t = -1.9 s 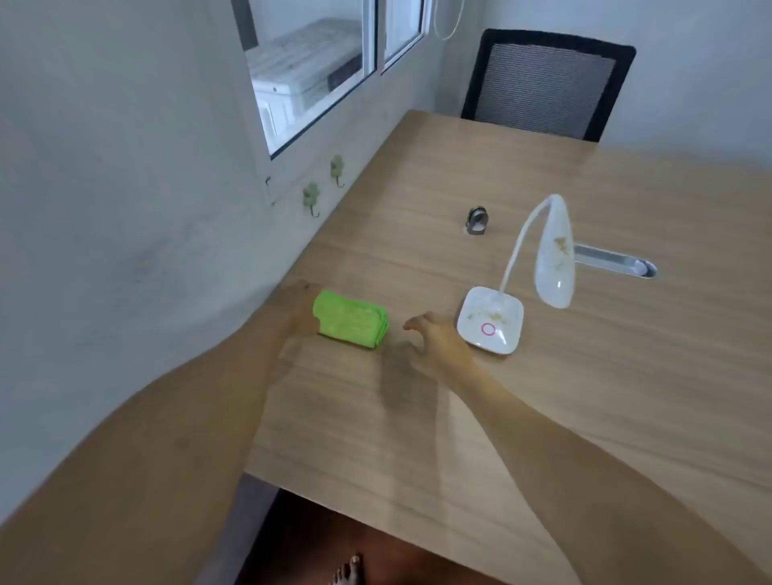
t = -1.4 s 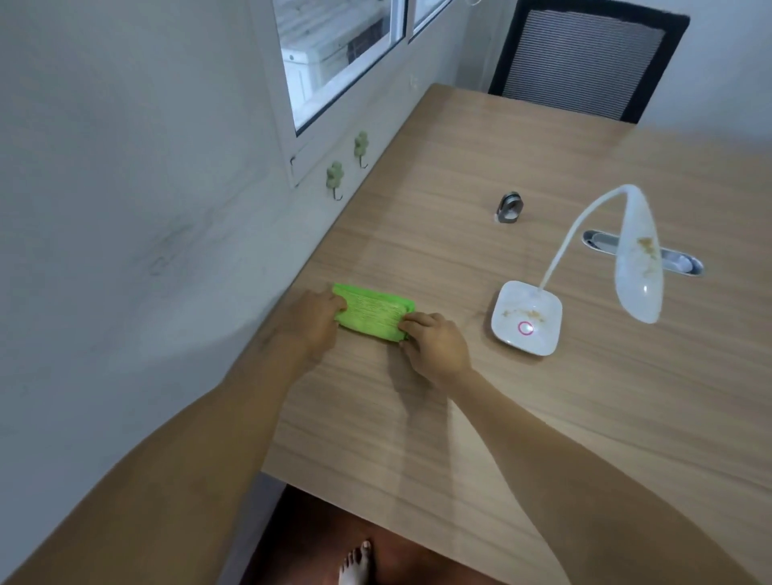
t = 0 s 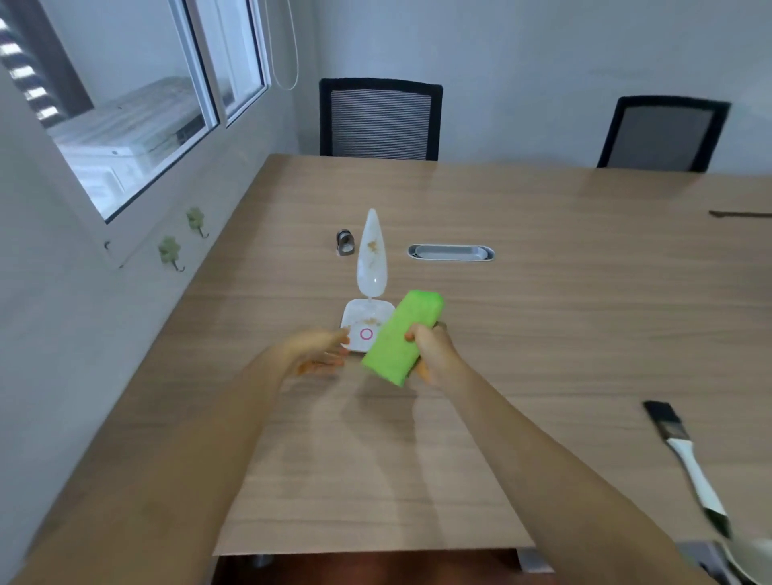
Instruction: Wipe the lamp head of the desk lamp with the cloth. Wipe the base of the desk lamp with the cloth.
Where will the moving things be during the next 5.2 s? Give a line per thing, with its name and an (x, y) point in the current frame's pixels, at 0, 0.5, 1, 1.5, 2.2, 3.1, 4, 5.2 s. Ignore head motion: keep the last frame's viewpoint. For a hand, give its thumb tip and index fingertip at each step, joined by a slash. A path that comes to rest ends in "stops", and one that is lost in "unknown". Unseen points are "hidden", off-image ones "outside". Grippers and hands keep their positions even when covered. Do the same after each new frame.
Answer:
green cloth: (402, 335) (412, 201) (365, 283) (371, 257) (375, 246) (404, 322) (374, 342) (377, 327)
left hand: (351, 330)/(354, 344) (375, 197)/(371, 204) (378, 212)/(381, 214) (377, 214)/(383, 215) (379, 212)/(385, 215) (342, 301)/(338, 280) (349, 345)/(347, 310) (349, 347)/(348, 310)
right hand: (407, 339)/(409, 324) (448, 230)/(422, 187) (417, 292)/(372, 272) (424, 268)/(382, 243) (426, 259)/(385, 233) (438, 342)/(414, 313) (407, 348)/(380, 331) (403, 338)/(382, 325)

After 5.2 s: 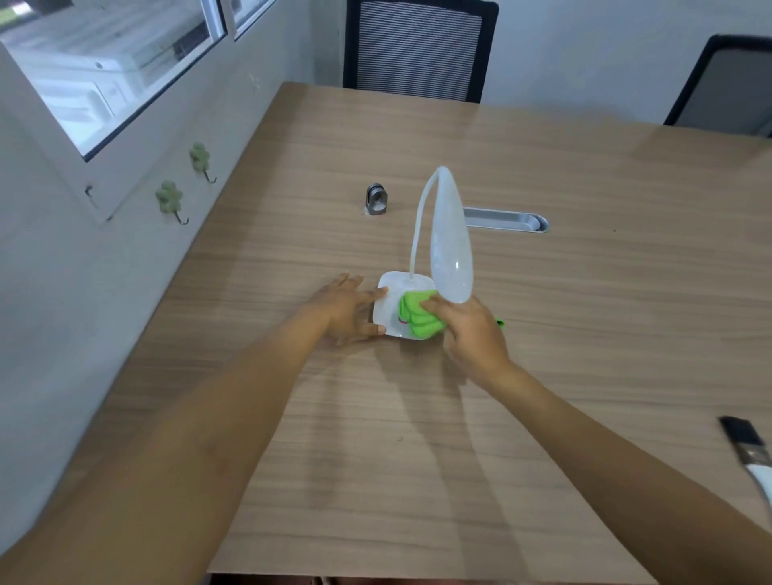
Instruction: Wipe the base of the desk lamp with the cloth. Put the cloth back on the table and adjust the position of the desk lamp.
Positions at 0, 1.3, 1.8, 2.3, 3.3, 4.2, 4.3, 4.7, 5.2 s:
green cloth: (422, 314) (419, 308) (421, 314) (420, 317) (454, 314) (249, 365) (240, 373) (248, 382) (248, 382)
white gooseneck desk lamp: (402, 298) (415, 301) (415, 301) (416, 300) (417, 305) (419, 309) stops
left hand: (384, 331)/(381, 285) (373, 307)/(382, 283) (376, 310)/(386, 292) (376, 312)/(385, 290) (393, 314)/(387, 298) (225, 356)/(224, 351) (215, 362)/(214, 357) (244, 339)/(220, 313) (417, 354)/(402, 311)
right hand: (455, 330)/(429, 312) (436, 328)/(421, 302) (444, 323)/(425, 312) (444, 336)/(426, 316) (485, 330)/(460, 303) (294, 346)/(276, 325) (287, 350)/(271, 330) (333, 332)/(322, 313) (449, 342)/(454, 308)

